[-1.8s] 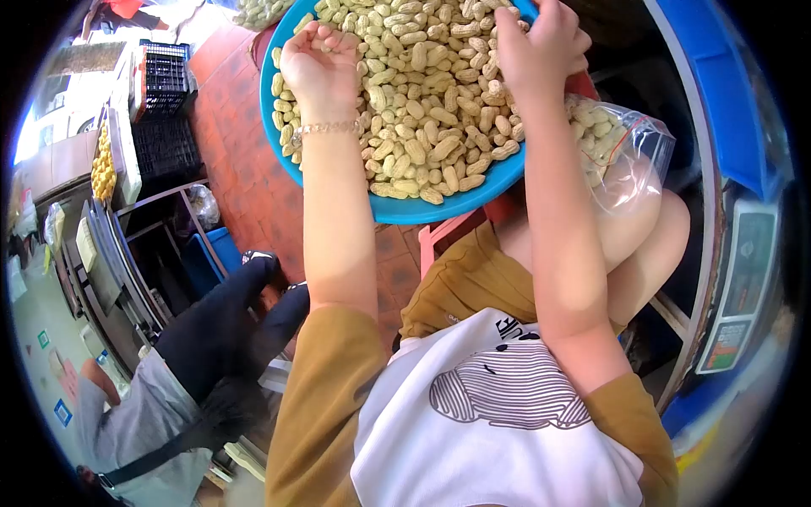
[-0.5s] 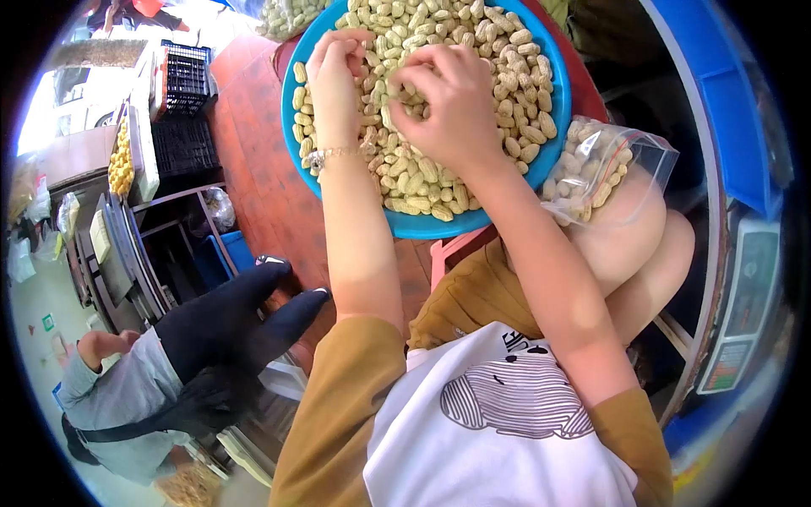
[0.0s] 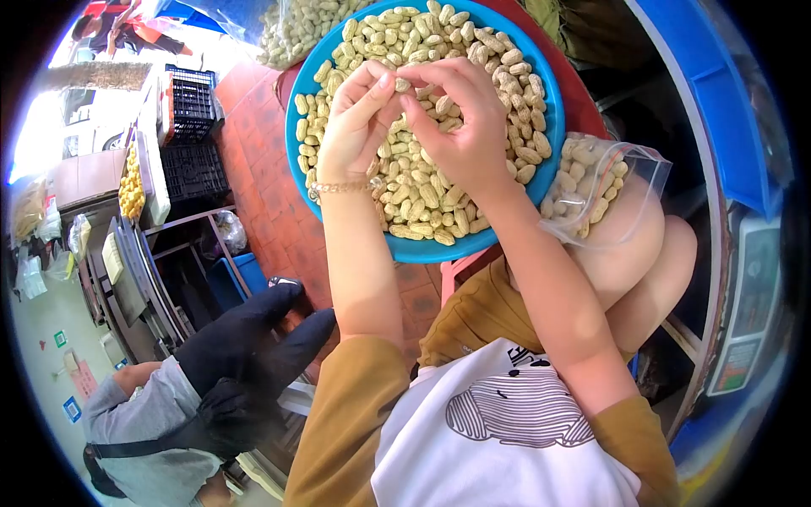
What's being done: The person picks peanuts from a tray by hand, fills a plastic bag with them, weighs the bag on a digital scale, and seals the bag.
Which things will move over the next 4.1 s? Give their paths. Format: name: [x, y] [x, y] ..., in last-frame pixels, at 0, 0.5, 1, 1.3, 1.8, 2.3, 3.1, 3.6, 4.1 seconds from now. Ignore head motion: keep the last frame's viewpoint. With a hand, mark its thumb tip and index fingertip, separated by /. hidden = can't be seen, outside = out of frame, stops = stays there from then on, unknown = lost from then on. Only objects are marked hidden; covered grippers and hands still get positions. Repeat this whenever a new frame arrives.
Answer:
single peanut: [402, 85] [405, 92] [405, 87] [250, 164] hidden hidden hidden hidden hidden
left hand: [386, 75]/[392, 80] [386, 80]/[395, 89] [395, 84]/[405, 80] [247, 170]/[251, 165] [329, 184]/[333, 176] [245, 206]/[256, 191] [405, 110]/[404, 96] [399, 109]/[409, 112] [372, 116]/[385, 96]
right hand: [410, 98]/[405, 79] [407, 108]/[421, 105] [405, 100]/[421, 96] [435, 84]/[432, 75] [437, 97]/[425, 88] [451, 90]/[434, 85] [420, 109]/[423, 92] [414, 118]/[422, 103] [418, 103]/[410, 106]

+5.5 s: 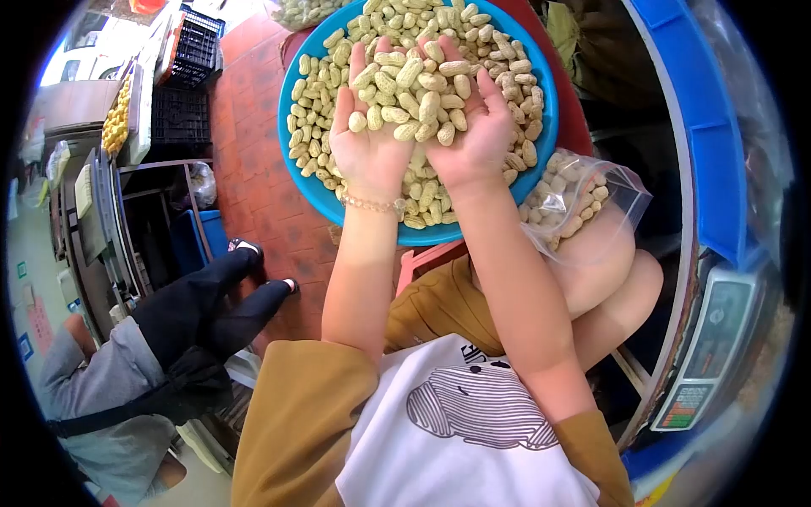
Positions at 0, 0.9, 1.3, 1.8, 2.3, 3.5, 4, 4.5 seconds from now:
handful of peanuts: [412, 96] [505, 209] [629, 300] [597, 278] [580, 255] hidden hidden hidden
left hand: [343, 90]/[361, 45] [406, 180]/[453, 90] [603, 263]/[646, 214] [571, 252]/[600, 215] [547, 236]/[587, 210] [534, 264]/[531, 260] [528, 262]/[532, 259] [535, 269]/[539, 266]
right hand: [486, 69]/[441, 39] [597, 194]/[569, 120] [677, 298]/[680, 243] [641, 274]/[636, 237] [652, 250]/[629, 195] [637, 197]/[635, 194] [598, 219]/[596, 215] [580, 222]/[578, 217]

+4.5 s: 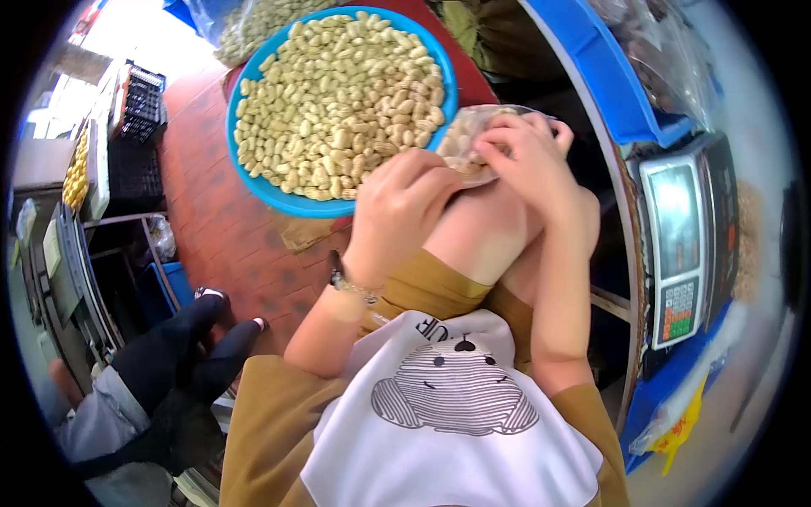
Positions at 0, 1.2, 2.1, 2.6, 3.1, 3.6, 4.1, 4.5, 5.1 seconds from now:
left hand: [452, 185]/[453, 178] [317, 67]/[308, 50] [321, 76]/[322, 72] [323, 75]/[321, 73] [334, 61]/[327, 53] [306, 97]/[316, 99] [322, 110]/[326, 94] [326, 95]/[331, 83] [324, 82]/[332, 70]
right hand: [487, 147]/[487, 148] [325, 63]/[323, 36] [330, 92]/[339, 72] [332, 89]/[341, 91] [332, 93]/[340, 91] [328, 105]/[333, 100] [330, 106]/[335, 101] [332, 86]/[334, 87] [359, 71]/[341, 66]

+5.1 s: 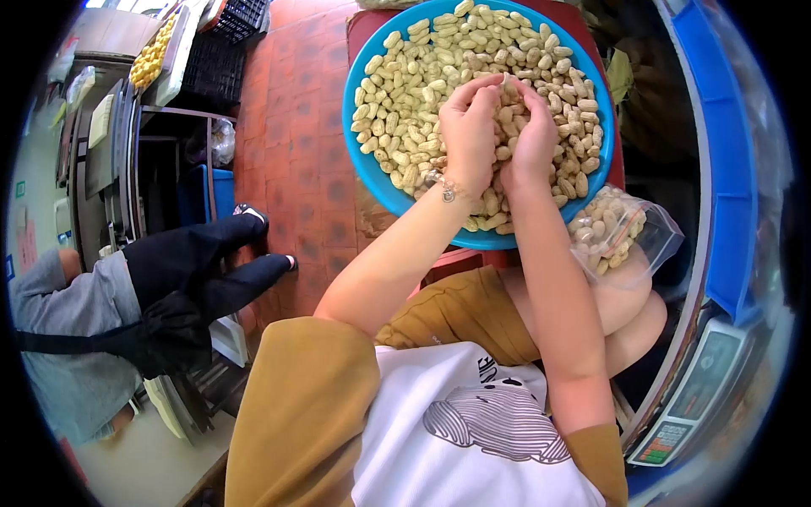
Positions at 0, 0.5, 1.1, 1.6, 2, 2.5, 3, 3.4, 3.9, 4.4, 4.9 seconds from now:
handful of peanuts: [508, 127] [510, 115] [510, 117] [509, 117] [499, 122] [494, 123] [502, 120] [479, 123] [487, 118] [483, 126] [565, 206]
left hand: [492, 91]/[503, 80] [478, 79]/[491, 60] [474, 87]/[494, 68] [479, 94]/[493, 65] [471, 94]/[487, 69] [460, 98]/[472, 67] [466, 96]/[484, 68] [433, 96]/[452, 62] [432, 91]/[451, 48] [421, 92]/[444, 44] [502, 152]/[541, 87]
right hand: [530, 96]/[510, 78] [538, 95]/[517, 73] [541, 88]/[522, 63] [543, 95]/[528, 66] [531, 95]/[507, 73] [528, 97]/[506, 74] [536, 99]/[516, 70] [526, 95]/[495, 65] [557, 93]/[525, 56] [556, 95]/[526, 52] [647, 199]/[622, 130]

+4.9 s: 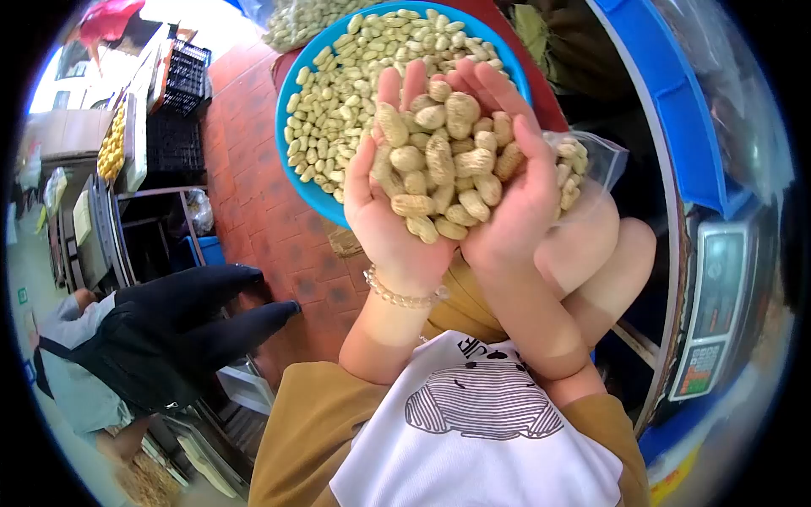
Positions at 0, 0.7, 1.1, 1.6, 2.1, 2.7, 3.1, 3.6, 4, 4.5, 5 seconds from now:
handful of peanuts: [446, 160] [583, 245] [591, 250] [581, 237] [583, 231] [588, 235] [585, 241] [590, 244] [585, 244] [586, 254] [489, 237]
left hand: [365, 137]/[393, 69] [555, 209]/[579, 167] [575, 214]/[600, 190] [551, 201]/[576, 175] [549, 206]/[579, 175] [554, 214]/[582, 181] [560, 216]/[584, 179] [560, 218]/[585, 185] [559, 213]/[582, 183] [567, 208]/[600, 190] [473, 187]/[487, 187]
right hand: [528, 118]/[479, 68] [636, 234]/[621, 189] [639, 230]/[623, 188] [638, 214]/[612, 170] [644, 220]/[616, 169] [636, 232]/[622, 181] [637, 225]/[619, 174] [645, 237]/[632, 183] [639, 236]/[629, 183] [662, 294]/[674, 223] [657, 194]/[668, 177]

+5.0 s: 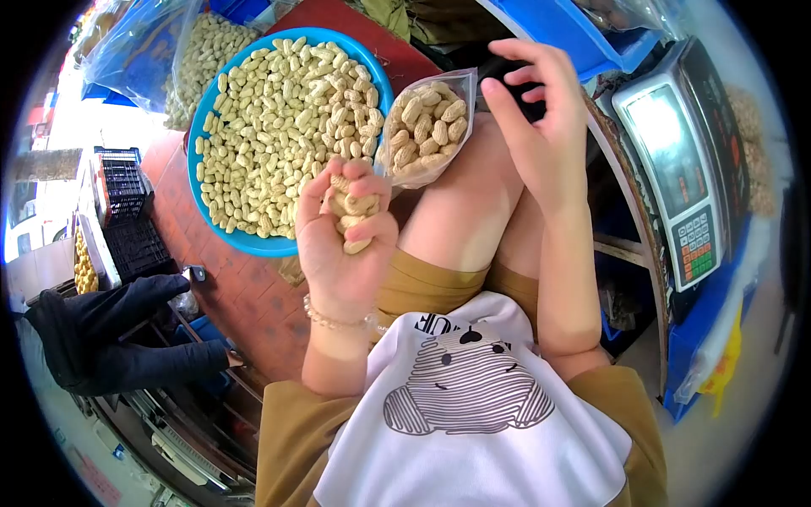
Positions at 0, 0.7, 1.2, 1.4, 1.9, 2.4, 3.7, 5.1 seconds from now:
handful of peanuts: [351, 210] [264, 181] hidden hidden hidden hidden hidden hidden
left hand: [319, 175]/[323, 170] [245, 163]/[255, 155] [320, 170]/[309, 157] [294, 161]/[293, 159] [381, 75]/[386, 88] [446, 126]/[439, 106] unknown
right hand: [499, 83]/[501, 60] [410, 175]/[422, 165] [418, 174]/[426, 161] [446, 150]/[448, 138] [550, 132]/[534, 125] [520, 119]/[509, 109] unknown

